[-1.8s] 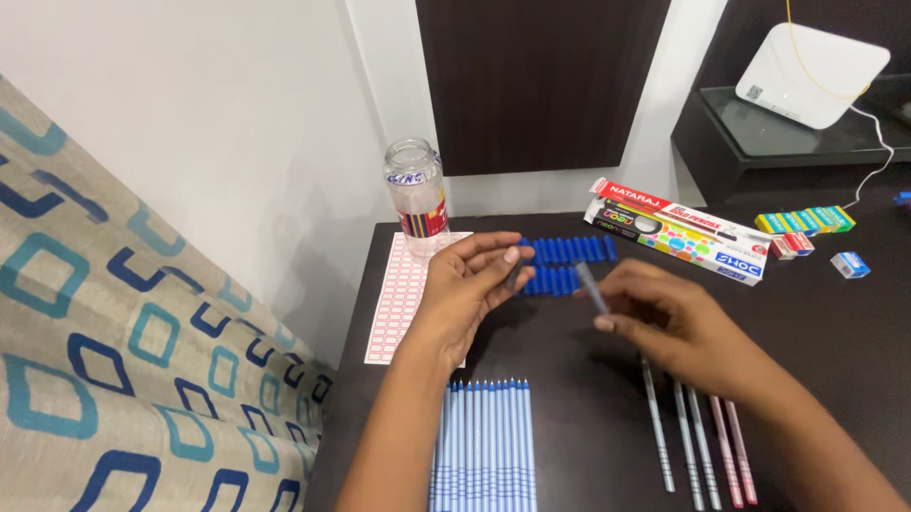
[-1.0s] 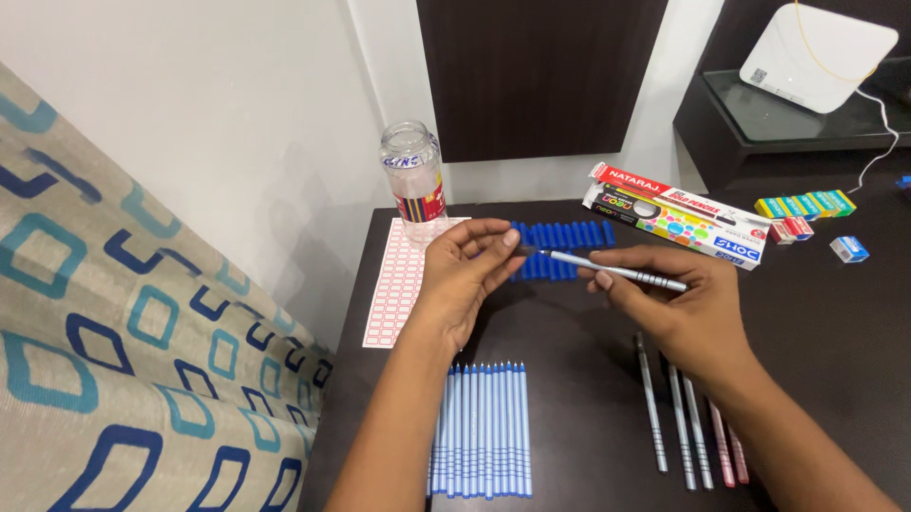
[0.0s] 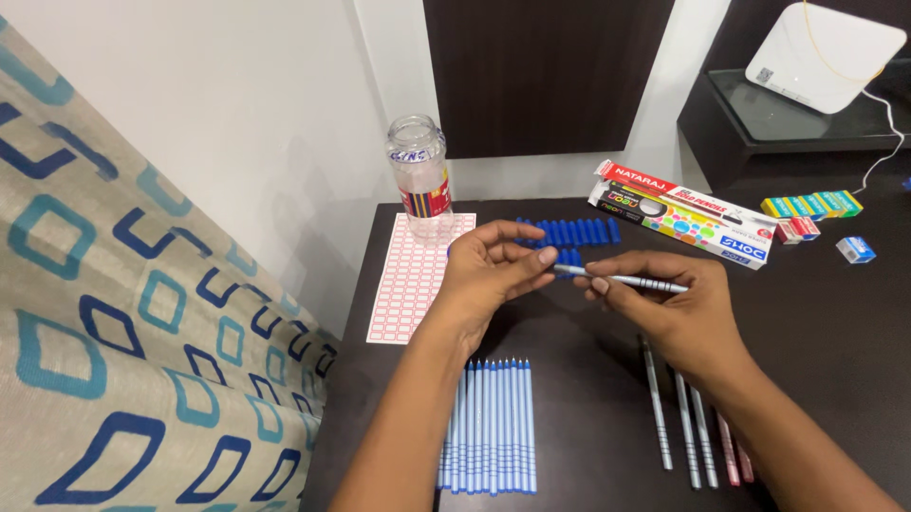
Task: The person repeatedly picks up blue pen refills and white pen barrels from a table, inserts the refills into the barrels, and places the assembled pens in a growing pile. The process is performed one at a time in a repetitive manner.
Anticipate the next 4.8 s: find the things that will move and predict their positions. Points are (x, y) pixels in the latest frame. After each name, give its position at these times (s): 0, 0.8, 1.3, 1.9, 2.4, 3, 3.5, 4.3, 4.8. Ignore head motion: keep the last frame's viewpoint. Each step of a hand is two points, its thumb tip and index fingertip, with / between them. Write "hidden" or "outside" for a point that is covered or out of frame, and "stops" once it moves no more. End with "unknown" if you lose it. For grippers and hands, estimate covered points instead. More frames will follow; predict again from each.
grey striped pen: (619, 279) (607, 412) (631, 401) (627, 403) (632, 407) (653, 402) stops
black pen cap: (561, 269) (590, 355) (608, 345) (618, 351) (621, 349) (635, 339) stops
grey striped pen with black cap: (686, 424) (686, 424) (679, 416) (657, 417) (663, 417) (679, 411) (703, 418) stops
grey striped pen with black cap: (703, 425) (703, 425) (690, 416) (668, 417) (674, 417) (690, 411) (715, 418) stops
left hand: (548, 252)/(543, 235) (602, 340)/(598, 300) (600, 346)/(608, 302) (602, 360)/(620, 320) (591, 304)/(601, 270) (532, 233)/(539, 218) (426, 338)/(409, 326) (404, 417)/(371, 423) (400, 411)/(375, 417)
right hand: (603, 283)/(594, 271) (653, 334)/(691, 332) (646, 361)/(667, 337) (636, 355)/(650, 339) (612, 355)/(646, 305) (633, 365)/(641, 315) (630, 316)/(658, 304) (633, 298)/(657, 297) (635, 282)/(649, 249)

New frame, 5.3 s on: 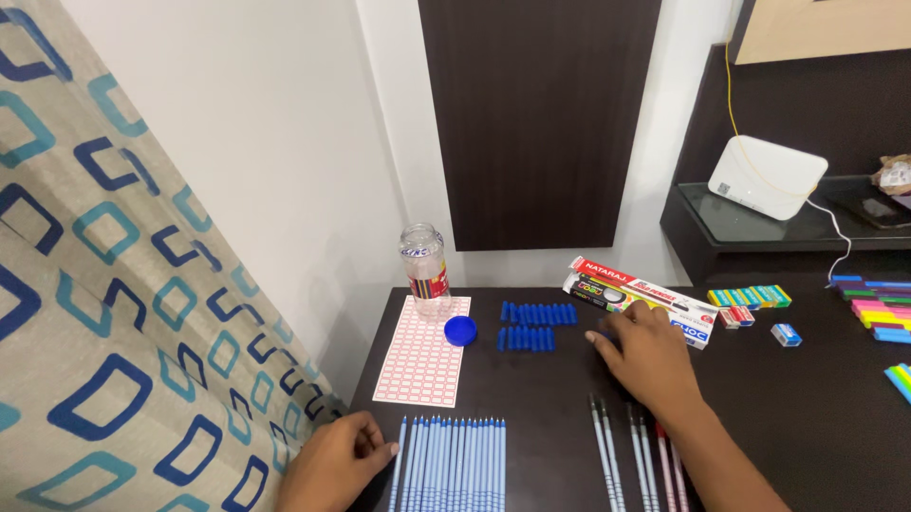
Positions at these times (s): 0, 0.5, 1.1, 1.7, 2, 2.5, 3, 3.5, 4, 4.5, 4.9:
light blue striped pen: (397, 465) (390, 464) (407, 405) (506, 342) (507, 342) stops
blue pen cap: (593, 326) (604, 343) (593, 330) (573, 325) (565, 335) (567, 337) (567, 337) (572, 334) (572, 334) (561, 336) (561, 338)
left hand: (394, 448)/(372, 454) (391, 445)/(371, 444) (412, 415)/(389, 412) (518, 346)/(517, 336) (518, 345)/(517, 336) (521, 343)/(519, 331) (525, 345)/(522, 333) stops
right hand: (591, 339)/(608, 327) (605, 348)/(604, 334) (591, 341)/(588, 324) (589, 320)/(584, 312) (581, 328)/(577, 320) (583, 331)/(579, 323) (581, 331)/(577, 320) stops

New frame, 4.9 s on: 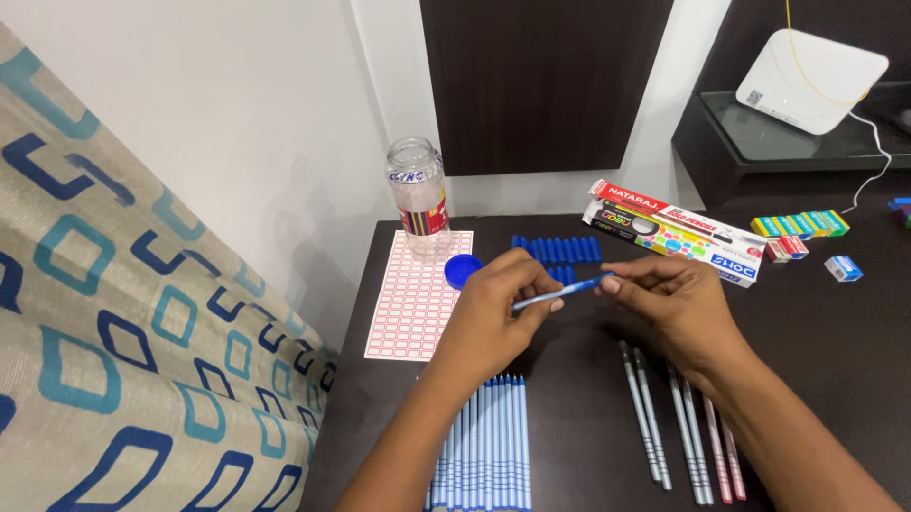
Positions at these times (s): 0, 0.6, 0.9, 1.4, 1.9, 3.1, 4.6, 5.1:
light blue striped pen: (537, 299) (540, 301) (574, 299) (564, 433) (577, 456) (573, 439) stops
blue pen cap: (585, 284) (584, 287) (589, 285) (552, 377) (556, 400) (552, 385) stops
light blue striped pen: (413, 449) (413, 449) (413, 449) (413, 449) (413, 449) (451, 257) (543, 286) (544, 282)
blue pen cap: (572, 284) (572, 284) (572, 284) (572, 284) (572, 284) (573, 283) (617, 256) (609, 259)
left hand: (559, 306)/(550, 293) (563, 306)/(552, 296) (584, 320)/(574, 312) (498, 266)/(493, 262) (410, 422)/(379, 430) (466, 279)/(452, 274) (558, 293)/(552, 279) (560, 287)/(554, 272)
right hand: (612, 286)/(608, 274) (607, 286)/(604, 276) (607, 281)/(598, 263) (548, 367)/(544, 359) (542, 396)/(541, 379) (603, 310)/(576, 282) (640, 260)/(632, 242) (631, 266)/(623, 250)

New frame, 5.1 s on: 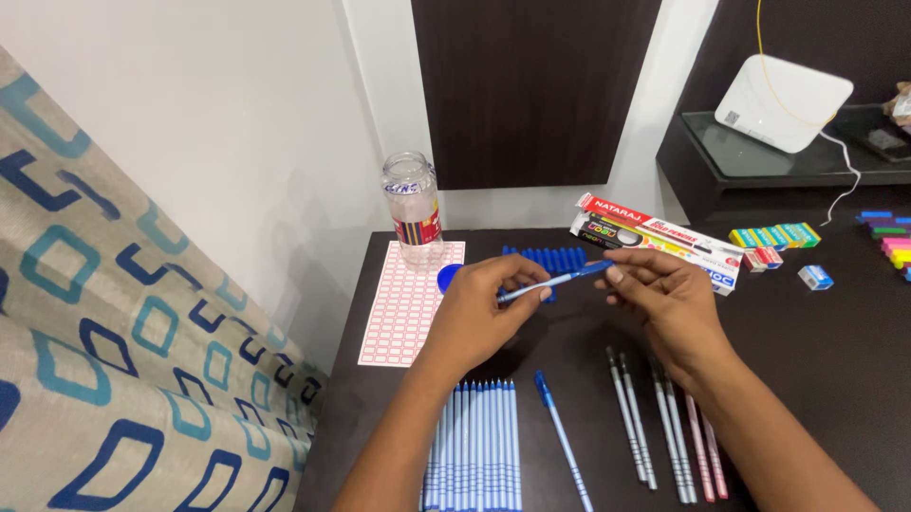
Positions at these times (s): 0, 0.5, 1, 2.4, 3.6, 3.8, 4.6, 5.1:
light blue striped pen: (532, 289) (533, 295) (535, 295) (547, 300) (569, 454) (569, 453) (565, 446) (565, 446)
blue pen cap: (595, 267) (584, 276) (583, 281) (584, 279) (559, 400) stops
left hand: (547, 293)/(541, 278) (549, 304)/(548, 283) (550, 299)/(549, 285) (566, 307)/(557, 291) (535, 387)/(535, 372) (534, 381)/(540, 369) (409, 413)/(375, 422) (403, 444)/(366, 449)
right hand: (615, 273)/(608, 258) (601, 280)/(594, 263) (601, 284)/(594, 270) (598, 283)/(588, 263) (550, 386)/(563, 386) (553, 379)/(560, 382) (588, 309)/(602, 316) (594, 306)/(609, 313)

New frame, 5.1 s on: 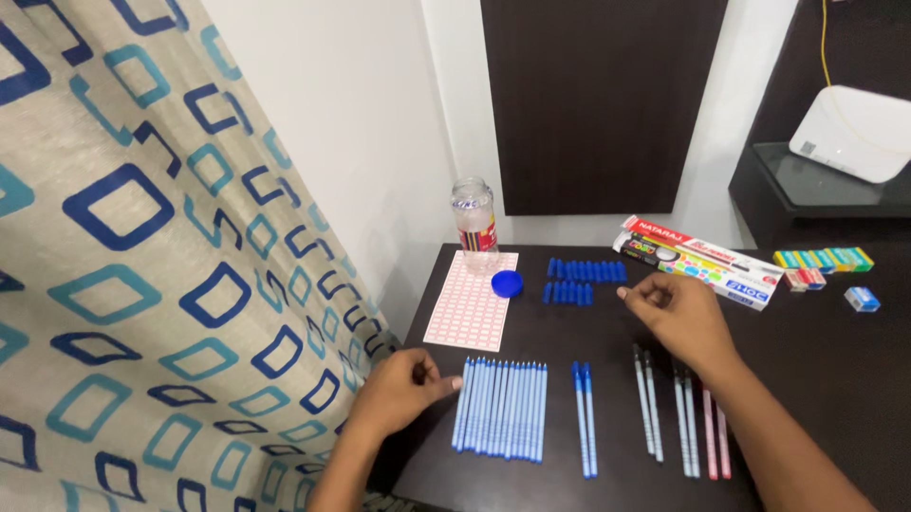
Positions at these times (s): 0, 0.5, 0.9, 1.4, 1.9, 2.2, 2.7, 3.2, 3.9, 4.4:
light blue striped pen: (461, 404) (461, 402) (440, 395) (457, 319) (520, 273) (529, 271) (543, 282) (556, 279) stops
blue pen cap: (589, 294) (589, 294) (589, 294) (589, 294) (607, 308) (617, 314) (625, 298) (633, 283) (625, 276) (619, 278)
left hand: (457, 387)/(429, 388) (455, 389)/(427, 388) (452, 386)/(425, 389) (463, 331)/(438, 336) (525, 274)/(514, 271) (531, 274)/(522, 271) (544, 284)/(537, 277) (557, 280)/(560, 272) stops
right hand: (621, 294)/(637, 302) (624, 293)/(638, 302) (626, 294)/(639, 304) (608, 317)/(602, 289) (597, 316)/(605, 291) (608, 313)/(609, 301) (613, 311)/(610, 293) (653, 270)/(651, 261) (647, 267)/(647, 255) (642, 270)/(641, 258)

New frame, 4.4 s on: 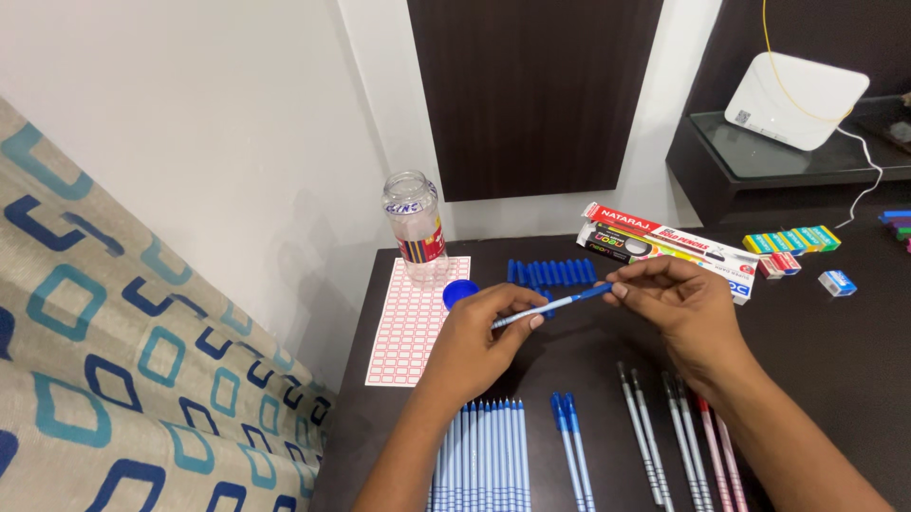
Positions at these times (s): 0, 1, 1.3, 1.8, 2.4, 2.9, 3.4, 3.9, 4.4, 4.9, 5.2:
light blue striped pen: (535, 311) (536, 312) (537, 314) (550, 314) (587, 413) (594, 462) (591, 467) (600, 459) stops
blue pen cap: (594, 292) (586, 296) (583, 299) (590, 288) (584, 352) (587, 400) (580, 409) (587, 402) stops
light blue striped pen: (432, 477) (432, 477) (432, 477) (432, 477) (432, 477) (432, 477) (424, 475) (404, 428) (494, 286) (504, 297) (507, 297)
blue pen cap: (550, 306) (550, 306) (550, 306) (550, 306) (550, 306) (550, 306) (550, 306) (550, 306) (550, 306) (562, 310) (577, 312)
left hand: (539, 318)/(540, 303) (537, 320)/(541, 306) (541, 321)/(541, 307) (555, 324)/(556, 308) (486, 354)/(477, 345) (428, 436)/(407, 442) (423, 445)/(413, 439) (408, 440)/(386, 440) (500, 294)/(486, 287) (511, 300)/(500, 288) (513, 302)/(502, 288)
right hand: (627, 289)/(623, 273) (616, 296)/(613, 279) (613, 296)/(608, 280) (620, 282)/(613, 273) (581, 360)/(575, 344) (584, 414)/(587, 389) (579, 402)/(589, 388) (616, 320)/(611, 313) (576, 343)/(561, 300) (567, 339)/(559, 309) (574, 341)/(570, 318)

